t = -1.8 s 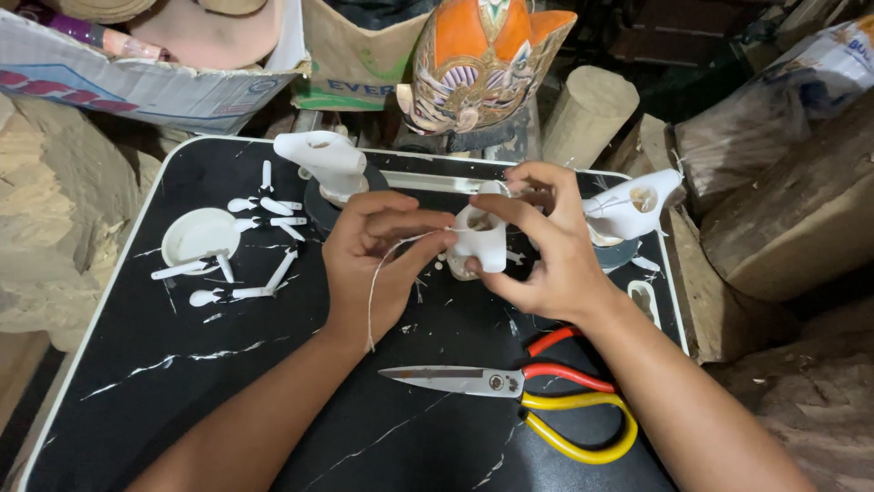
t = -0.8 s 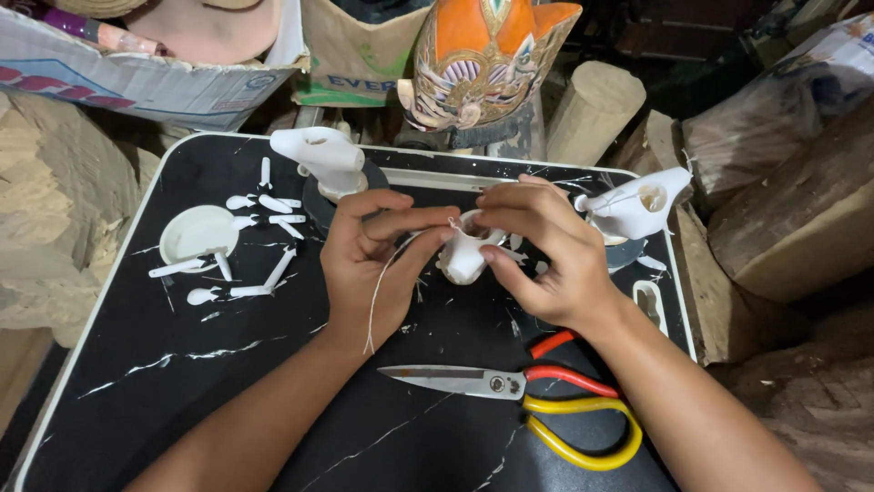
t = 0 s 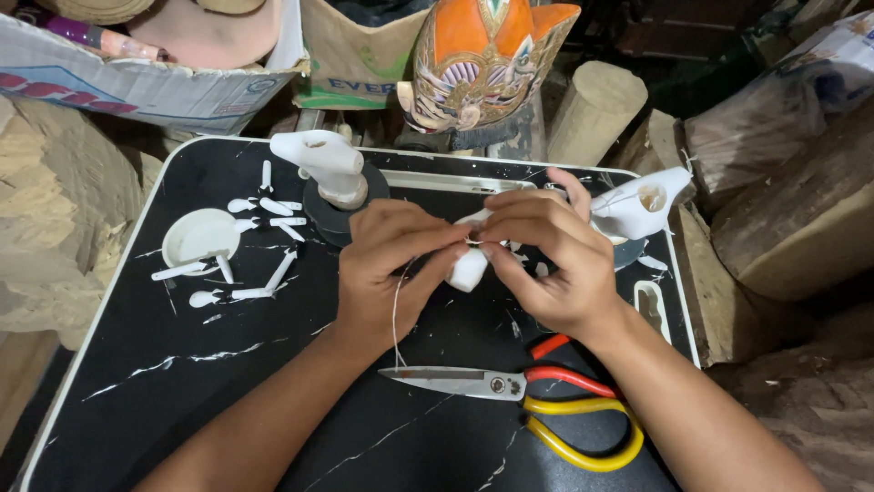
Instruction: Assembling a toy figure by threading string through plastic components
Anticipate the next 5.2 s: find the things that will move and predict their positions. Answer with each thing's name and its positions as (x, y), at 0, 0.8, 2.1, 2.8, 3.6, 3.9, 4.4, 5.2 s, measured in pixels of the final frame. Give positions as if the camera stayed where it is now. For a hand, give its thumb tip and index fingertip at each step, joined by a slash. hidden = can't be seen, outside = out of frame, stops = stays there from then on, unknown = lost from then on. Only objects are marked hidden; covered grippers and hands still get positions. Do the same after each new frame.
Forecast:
thin white string: (400, 284) (400, 294) (407, 278) (401, 269) (437, 242) (440, 226) (476, 226) (449, 232)
left hand: (465, 247)/(463, 224) (468, 252)/(462, 235) (445, 244)/(430, 237) (425, 243)/(432, 228) (426, 234)/(433, 245) (383, 213)/(395, 233) (460, 251)/(465, 207) (414, 220)/(421, 239)
right hand: (479, 240)/(482, 239) (484, 243)/(485, 239) (492, 236)/(487, 231) (503, 230)/(498, 225) (521, 216)/(512, 216) (524, 214)/(515, 214) (521, 221)/(513, 217) (488, 223)/(491, 215)

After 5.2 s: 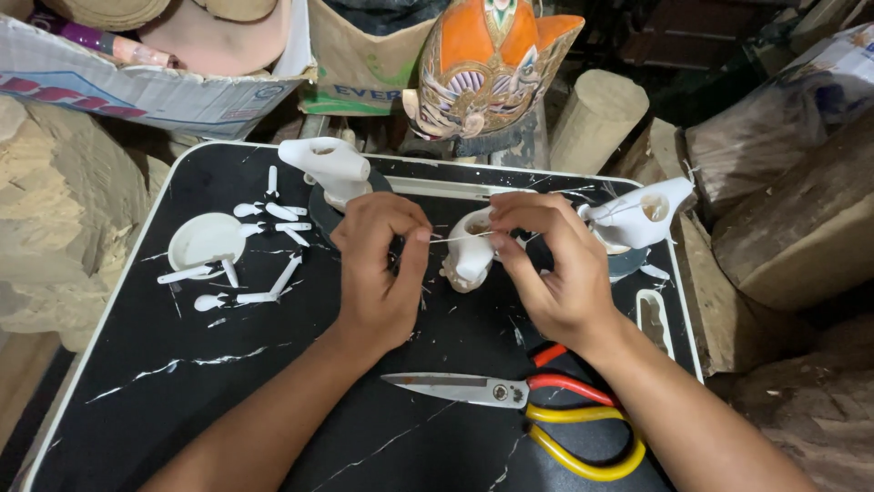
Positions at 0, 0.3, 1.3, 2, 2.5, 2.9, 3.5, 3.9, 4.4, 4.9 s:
white puppet torso: (471, 251) (475, 252) (413, 256) (409, 254) (409, 253) (411, 254) (396, 244) (412, 225) (443, 217) (452, 212)
thin white string: (455, 239) (460, 241) (476, 244) (477, 248) (502, 312) (476, 312) (493, 322) (473, 294) (493, 324) (493, 324)
left hand: (420, 227)/(427, 245) (490, 285)/(467, 217) (405, 275)/(384, 226) (400, 276)/(386, 230) (401, 271)/(393, 229) (407, 276)/(396, 228) (394, 265)/(364, 216) (409, 242)/(387, 210) (439, 238)/(425, 205) (439, 233)/(432, 190)
right hand: (494, 231)/(496, 223) (501, 252)/(501, 209) (497, 232)/(491, 235) (469, 254)/(462, 234) (470, 258)/(463, 255) (478, 248)/(467, 240) (498, 276)/(521, 282) (496, 296)/(477, 260) (534, 258)/(505, 203) (523, 250)/(508, 197)

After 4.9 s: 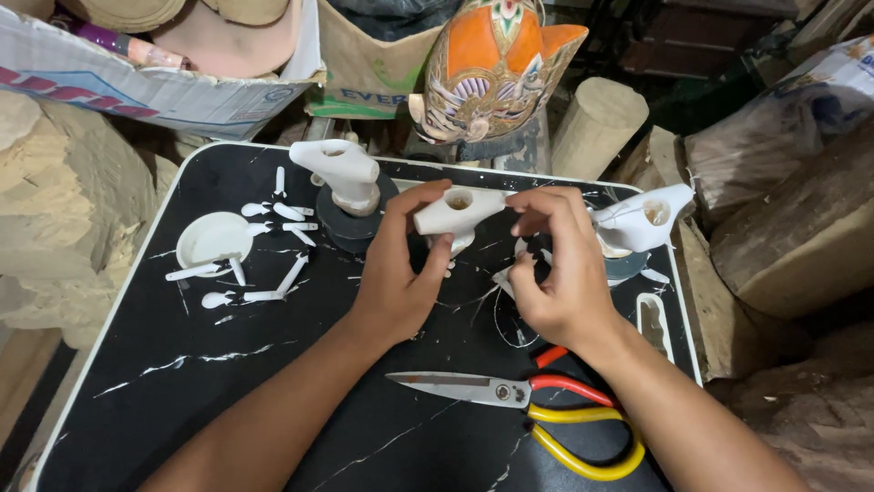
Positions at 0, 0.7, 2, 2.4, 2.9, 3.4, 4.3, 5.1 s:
white puppet torso: (459, 215) (478, 219) (477, 207) stops
thin white string: (497, 324) (497, 324) (497, 324) (497, 324) (497, 324) (497, 324) (490, 309) (476, 295)
left hand: (446, 235)/(439, 193) (475, 247)/(443, 177) (482, 253)/(448, 190) (479, 249)/(458, 201) (471, 251)/(466, 210) (470, 253)/(465, 211) (437, 271)/(451, 196) (460, 283)/(462, 245)
right hand: (528, 253)/(514, 200) (509, 251)/(503, 194) (522, 243)/(507, 206) (526, 241)/(500, 205) (552, 296)/(527, 292) (550, 354)/(541, 299) (536, 269)/(535, 249) (508, 272)/(501, 254)

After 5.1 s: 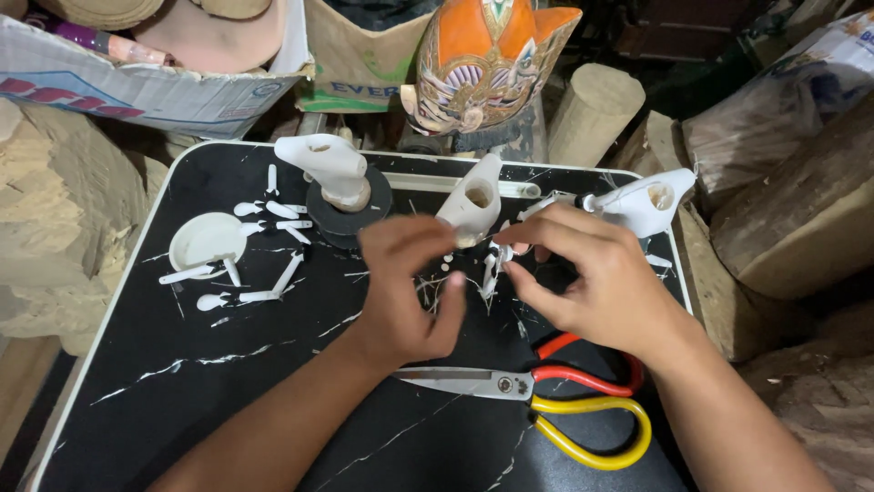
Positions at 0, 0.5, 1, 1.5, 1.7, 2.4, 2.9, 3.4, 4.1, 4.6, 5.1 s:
thin white string: (475, 287) hidden hidden hidden (509, 250) (510, 248) (514, 256) (499, 328) stops
left hand: (458, 275)/(459, 236) (518, 279)/(502, 229) (508, 268)/(508, 254) (502, 266)/(498, 250) (502, 265)/(495, 251) (498, 264)/(491, 248) (496, 263)/(493, 247) (494, 264)/(492, 247) (491, 264)/(478, 264) stops
right hand: (507, 262)/(499, 244) (516, 266)/(521, 246) (516, 261)/(515, 243) (509, 264)/(504, 240) (521, 251)/(520, 252) (521, 260)/(504, 223) (517, 280)/(509, 245) (513, 284)/(510, 241) (533, 231)/(521, 212) (550, 283)/(536, 277) (555, 289)/(521, 286)

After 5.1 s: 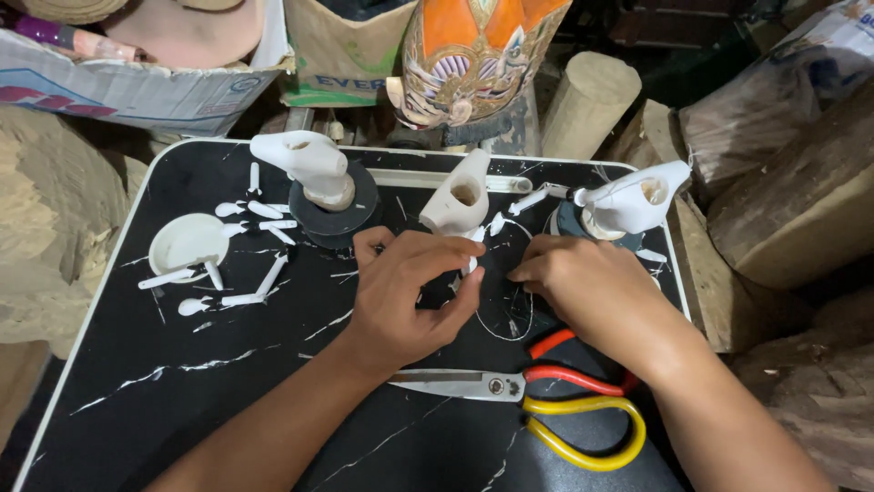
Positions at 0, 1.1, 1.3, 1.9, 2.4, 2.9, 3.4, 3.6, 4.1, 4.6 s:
thin white string: (485, 323) (484, 327) (481, 334) stops
white jointed puppet arm: (471, 258) (465, 245) (466, 267) (459, 299) (460, 299) (462, 309) (455, 315) stops
left hand: (479, 265)/(466, 262) (467, 260)/(457, 228) (454, 264)/(446, 227) (441, 264)/(428, 233) (441, 262)/(437, 240) (458, 261)/(466, 240) (465, 271)/(475, 250) (465, 266)/(474, 257) stops
right hand: (546, 287)/(511, 284) (524, 221)/(518, 217) (521, 228)/(515, 225) (527, 233)/(521, 235) (503, 245)/(516, 240) (487, 265)/(483, 256) (491, 271)/(483, 256) (490, 268)/(484, 257) (497, 267)/(498, 268) (506, 266)/(516, 275)

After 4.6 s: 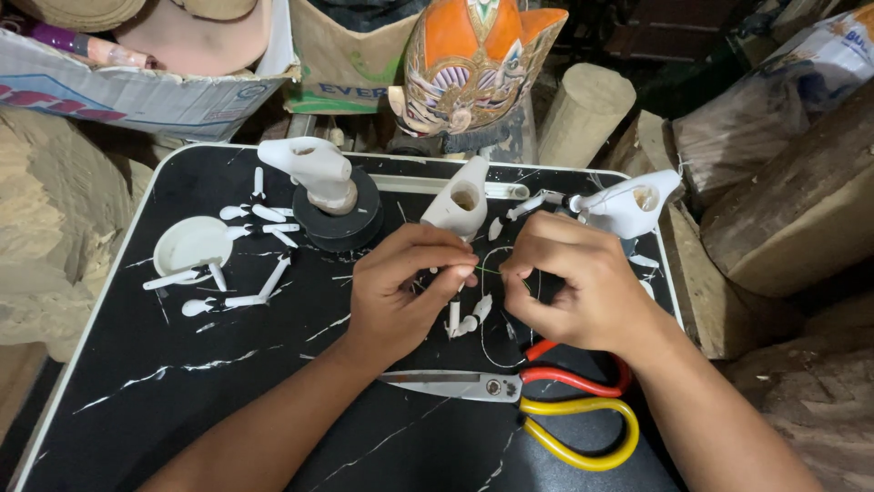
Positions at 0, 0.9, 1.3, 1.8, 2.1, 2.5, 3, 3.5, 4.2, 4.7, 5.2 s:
left hand: (467, 263)/(475, 260) (464, 263)/(474, 257) (465, 262)/(475, 260) (469, 267)/(475, 256) (473, 274)/(454, 226) (466, 272)/(464, 248) (469, 268)/(470, 252) (475, 270)/(477, 251) (475, 274)/(476, 263) stops
right hand: (505, 269)/(515, 277) (505, 267)/(513, 282) (497, 283)/(505, 231) (483, 269)/(485, 258) (493, 259)/(488, 257) (494, 267)/(487, 258) (492, 269)/(485, 258) (500, 264)/(494, 259) (499, 265)/(489, 258) (479, 280)/(487, 260) (484, 267)/(486, 261)

